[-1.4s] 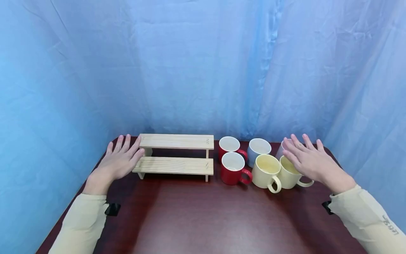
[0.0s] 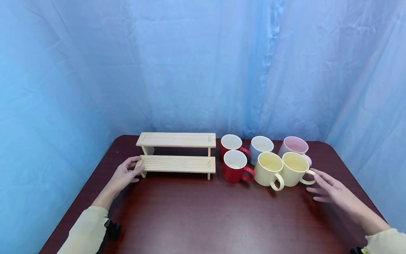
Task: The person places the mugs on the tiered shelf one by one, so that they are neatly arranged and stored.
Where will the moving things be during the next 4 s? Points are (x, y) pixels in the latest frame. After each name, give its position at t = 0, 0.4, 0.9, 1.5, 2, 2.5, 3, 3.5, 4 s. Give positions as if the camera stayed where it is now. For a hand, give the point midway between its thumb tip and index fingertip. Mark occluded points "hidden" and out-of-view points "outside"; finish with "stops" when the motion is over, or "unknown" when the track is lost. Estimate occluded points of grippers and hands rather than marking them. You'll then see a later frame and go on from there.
pale yellow mug: (294, 169) (294, 169) (294, 170) (295, 170) (294, 170) (295, 169) (302, 156) (294, 145) (266, 139)
right hand: (312, 172) (311, 177) (310, 179) (312, 179) (312, 179) (310, 179) (321, 170) (315, 158) (286, 150)

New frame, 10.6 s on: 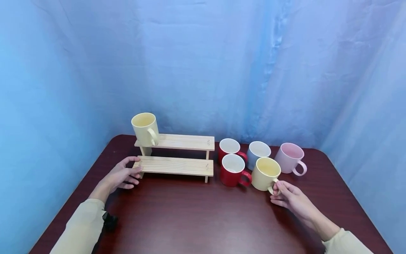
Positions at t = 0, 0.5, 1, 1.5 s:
pale yellow mug: (266, 174) (266, 174) (268, 170) (259, 149)
right hand: (276, 185) (276, 186) (280, 182) (274, 163)

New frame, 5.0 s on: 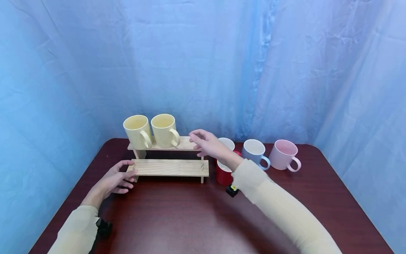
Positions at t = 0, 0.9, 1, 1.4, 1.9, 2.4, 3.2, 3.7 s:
red mug with white interior: (224, 174) (224, 174) (224, 174) (224, 174) (229, 169) (228, 169) (228, 169) (228, 165)
right hand: (194, 135) (251, 166) (251, 170) (245, 174) (242, 177) (243, 178) (244, 178) (245, 173)

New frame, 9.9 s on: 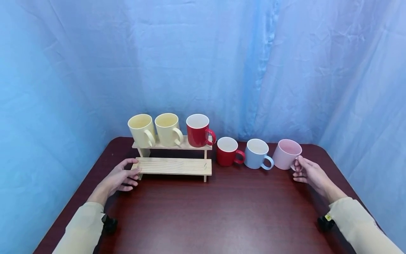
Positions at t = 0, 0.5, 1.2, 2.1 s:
pink mug: (287, 155) (285, 154) (292, 148) (259, 136)
right hand: (298, 161) (298, 162) (307, 158) (285, 153)

